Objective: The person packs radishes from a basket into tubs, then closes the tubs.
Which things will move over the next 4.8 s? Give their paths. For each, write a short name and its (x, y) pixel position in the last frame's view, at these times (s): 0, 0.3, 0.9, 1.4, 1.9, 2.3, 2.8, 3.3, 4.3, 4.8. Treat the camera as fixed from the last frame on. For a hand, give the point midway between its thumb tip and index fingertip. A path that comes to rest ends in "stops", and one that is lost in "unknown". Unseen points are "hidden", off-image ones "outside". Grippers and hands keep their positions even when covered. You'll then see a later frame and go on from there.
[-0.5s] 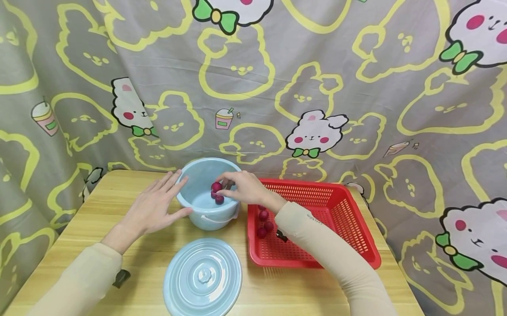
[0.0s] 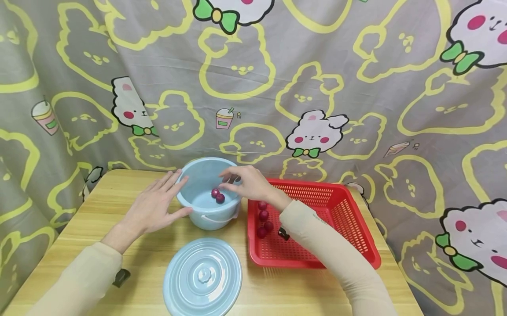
right hand: (219, 184) (226, 180) (241, 182) (256, 189) (267, 200) (268, 211) (269, 219) (269, 223) (267, 229) (267, 229)

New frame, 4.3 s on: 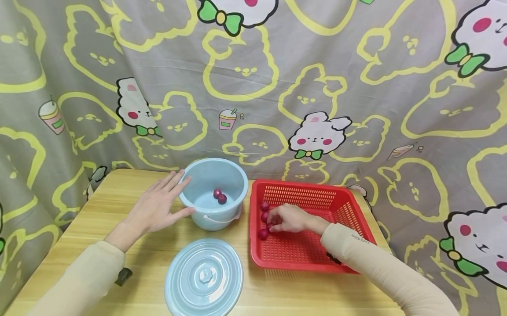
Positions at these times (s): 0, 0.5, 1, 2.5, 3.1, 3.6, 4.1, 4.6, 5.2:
small red radish: (270, 227) (270, 227) (270, 220) (246, 178) (228, 183) (221, 189) hidden hidden hidden
right hand: (269, 230) (269, 230) (268, 224) (245, 180) (227, 186) (221, 191) (224, 188) (238, 188) (257, 190)

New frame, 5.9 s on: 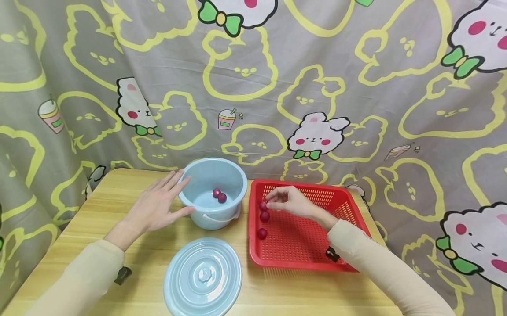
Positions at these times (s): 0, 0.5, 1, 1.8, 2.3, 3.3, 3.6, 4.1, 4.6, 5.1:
small red radish: (261, 233) (261, 233) (261, 233) (261, 233) (261, 234) (266, 225) (267, 216) (266, 198) (258, 188) (246, 180)
right hand: (267, 205) (268, 211) (267, 220) (262, 232) (262, 236) (266, 227) (266, 217) (266, 199) (259, 189) (247, 182)

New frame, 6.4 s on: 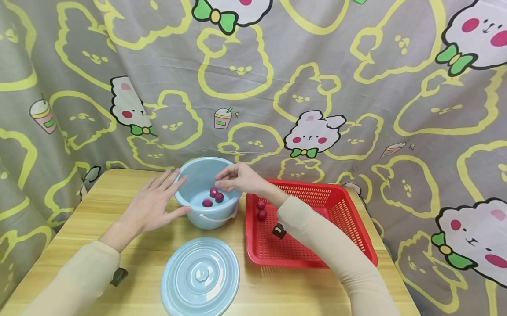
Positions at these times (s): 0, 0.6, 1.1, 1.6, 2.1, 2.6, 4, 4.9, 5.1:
right hand: (216, 184) (224, 179) (239, 179) (258, 184) (267, 192) (268, 201) (263, 215) stops

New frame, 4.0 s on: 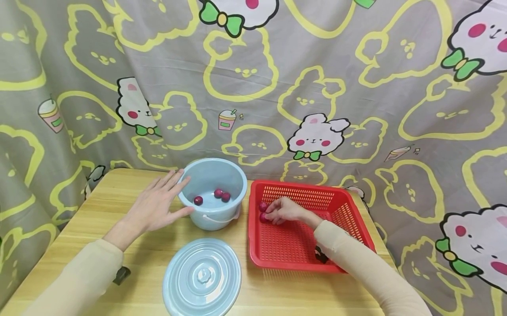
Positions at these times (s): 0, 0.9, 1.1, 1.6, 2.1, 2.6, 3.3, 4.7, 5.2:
small red radish: (264, 217) (264, 217) (264, 216) (266, 213) (269, 204) (268, 198) (265, 188) (237, 175) (229, 179)
right hand: (266, 217) (263, 219) (263, 219) (266, 216) (268, 206) (269, 198) (267, 187) (238, 175) (229, 181)

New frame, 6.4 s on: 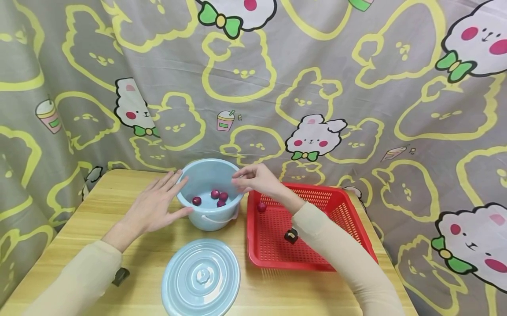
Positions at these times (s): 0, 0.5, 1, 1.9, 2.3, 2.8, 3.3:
right hand: (233, 181) (252, 183) (265, 188) (267, 203) (266, 205) (266, 209) (264, 209)

